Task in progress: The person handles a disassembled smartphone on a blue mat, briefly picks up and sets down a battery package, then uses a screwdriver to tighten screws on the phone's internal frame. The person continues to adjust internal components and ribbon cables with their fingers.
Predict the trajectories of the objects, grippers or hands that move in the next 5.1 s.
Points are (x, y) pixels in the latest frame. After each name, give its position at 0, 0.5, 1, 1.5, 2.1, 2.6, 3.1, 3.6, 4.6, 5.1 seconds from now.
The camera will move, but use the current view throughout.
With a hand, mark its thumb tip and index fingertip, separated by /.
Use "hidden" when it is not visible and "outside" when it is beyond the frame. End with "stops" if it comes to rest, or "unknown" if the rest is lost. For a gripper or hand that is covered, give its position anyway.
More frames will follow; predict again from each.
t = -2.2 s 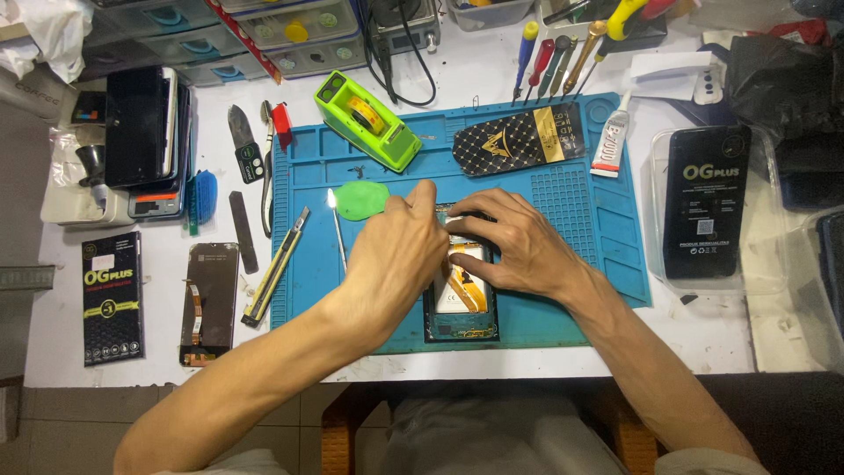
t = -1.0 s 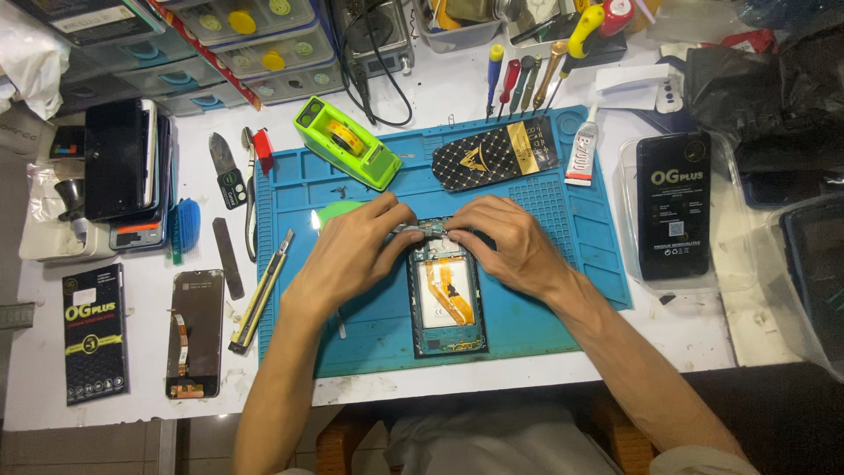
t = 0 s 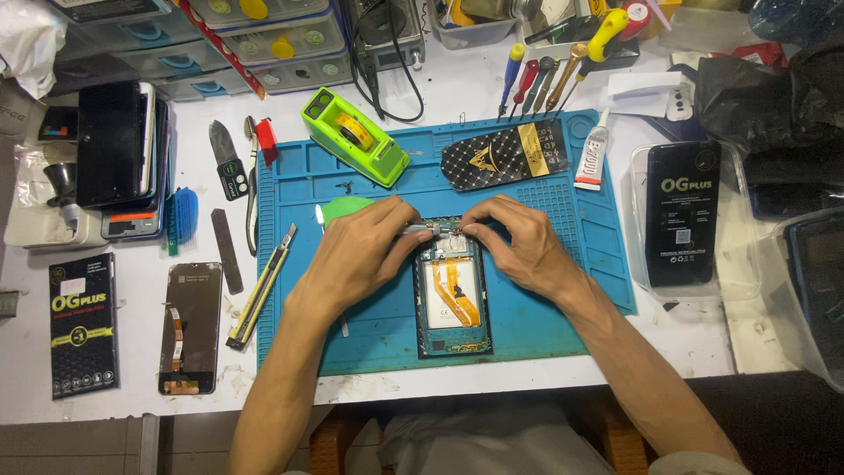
left hand: (424, 233)/(416, 231) (421, 226)/(411, 228) (420, 225)/(411, 229) (420, 226)/(411, 232) (422, 226)/(414, 232) (403, 222)/(391, 234) (399, 215)/(393, 222) (403, 225)/(403, 213) (423, 222)/(408, 209) (406, 211)/(401, 204)
right hand: (470, 225)/(464, 228) (470, 220)/(463, 220) (466, 224)/(460, 221) (465, 223)/(463, 226) (469, 225)/(463, 227) (455, 241)/(456, 214) (457, 246)/(456, 223) stops

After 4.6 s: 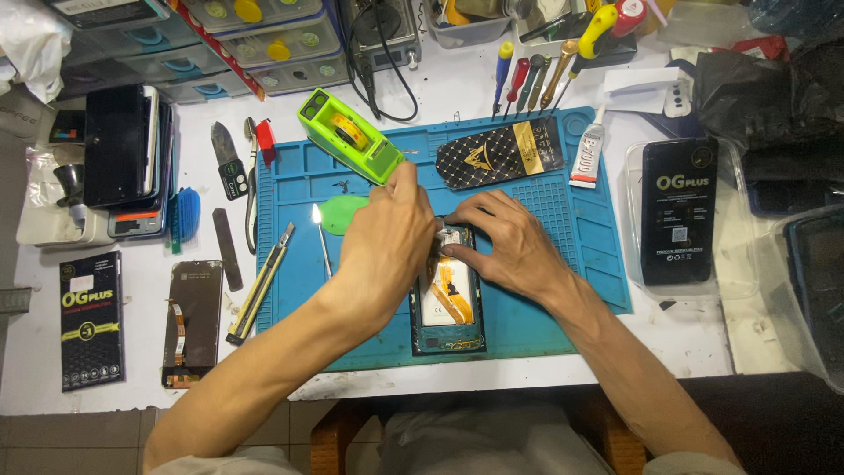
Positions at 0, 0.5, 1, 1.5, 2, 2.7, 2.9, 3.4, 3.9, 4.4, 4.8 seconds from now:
left hand: (415, 218)/(400, 206) (398, 207)/(394, 201) (414, 201)/(418, 202) (418, 207)/(416, 211) (421, 209)/(419, 214) (415, 200)/(413, 207) (416, 199)/(413, 208) (411, 199)/(408, 209) (427, 207)/(416, 210) (430, 208)/(425, 209) (449, 221)/(434, 196)
right hand: (446, 247)/(448, 226) (446, 245)/(448, 224) (459, 222)/(450, 217) (459, 218)/(448, 218) (463, 211)/(459, 214) (466, 208)/(463, 207) (463, 208)/(458, 202) (464, 208)/(464, 207) (468, 211)/(463, 207) (462, 237)/(464, 212) (462, 239)/(463, 215)

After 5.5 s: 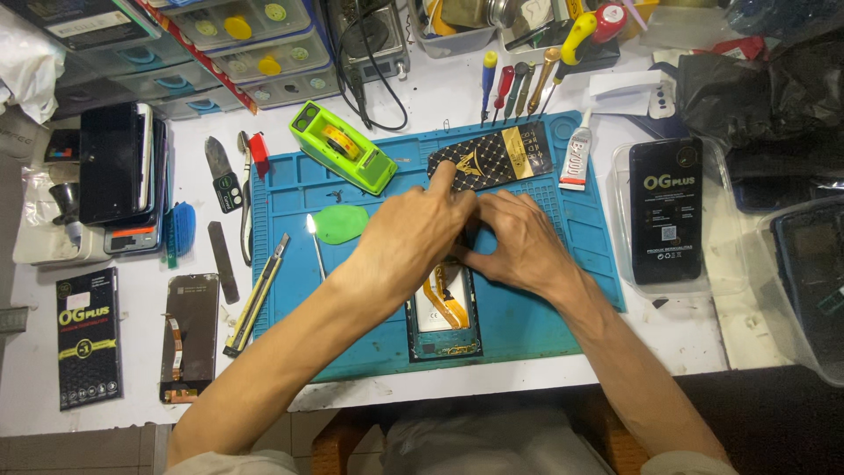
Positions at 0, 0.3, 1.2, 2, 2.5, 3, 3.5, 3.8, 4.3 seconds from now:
left hand: (428, 217)/(437, 201) (439, 217)/(436, 205) (440, 222)/(428, 208) (419, 213)/(406, 215) (405, 202)/(398, 220) (416, 212)/(413, 213) (433, 212)/(426, 216) (439, 208)/(432, 213) (448, 214)/(455, 204)
right hand: (457, 251)/(468, 229) (459, 254)/(470, 228) (458, 252)/(470, 229) (456, 224)/(448, 224) (462, 209)/(450, 208) (464, 211)/(456, 211) (459, 237)/(463, 222) (461, 242)/(467, 227) (459, 246)/(474, 230)

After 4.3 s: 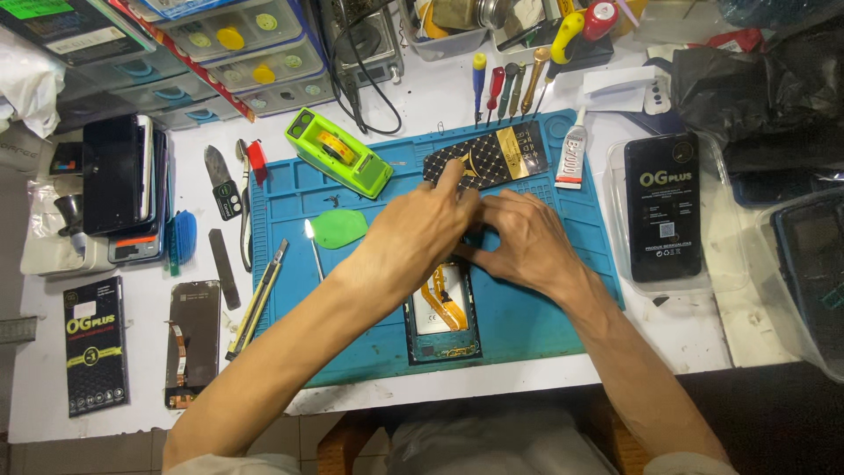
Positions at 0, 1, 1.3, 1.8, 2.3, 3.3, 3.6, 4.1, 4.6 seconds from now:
left hand: (443, 218)/(450, 208) (451, 214)/(444, 206) (466, 213)/(461, 211) (431, 211)/(426, 210) (400, 231)/(384, 257) (410, 245)/(394, 249) stops
right hand: (455, 249)/(470, 233) (460, 250)/(483, 238) (460, 251)/(487, 238) (452, 242)/(455, 226) (442, 241)/(433, 234) (462, 239)/(459, 240) (464, 236)/(458, 235) stops

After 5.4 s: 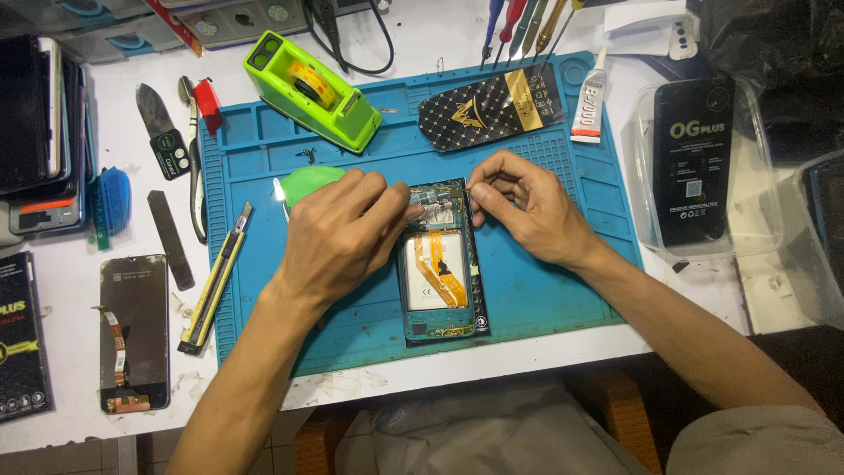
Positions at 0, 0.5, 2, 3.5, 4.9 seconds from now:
silver precision screwdriver: (422, 198) (421, 198) (368, 177) hidden hidden
disassembled smartphone: (437, 263) (437, 263) (440, 260) (438, 228) (440, 232)
left hand: (415, 197)/(401, 202) (413, 195)/(402, 201) (364, 171)/(355, 184) (390, 277)/(419, 253) (422, 265)/(410, 266)
right hand: (475, 187)/(466, 186) (476, 187)/(467, 185) (449, 341)/(403, 309) (445, 309)/(439, 256) (447, 311)/(419, 257)

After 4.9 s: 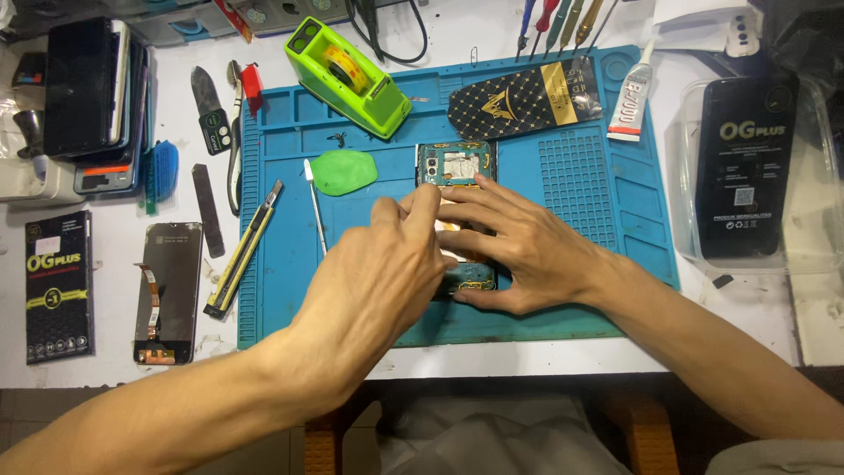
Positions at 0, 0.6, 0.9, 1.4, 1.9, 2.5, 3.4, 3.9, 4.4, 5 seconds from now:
silver precision screwdriver: hidden hidden hidden hidden hidden (439, 214) (431, 212) (425, 207) (424, 219) (435, 275)
left hand: (431, 246)/(419, 247) (412, 261)/(430, 243) (412, 250)/(420, 231) (405, 273)/(424, 258) (420, 261)/(429, 257) (432, 216)/(407, 208) (420, 208)/(419, 200) (420, 212)/(400, 206) (424, 224)/(390, 224) (402, 273)/(405, 281)
right hand: (453, 296)/(428, 237) (453, 289)/(435, 244) (454, 296)/(432, 239) (458, 289)/(431, 233) (456, 293)/(442, 243) (463, 234)/(457, 219) (477, 211)/(469, 208) (481, 207)/(480, 199) (471, 222)/(467, 212) (470, 226)/(455, 220)

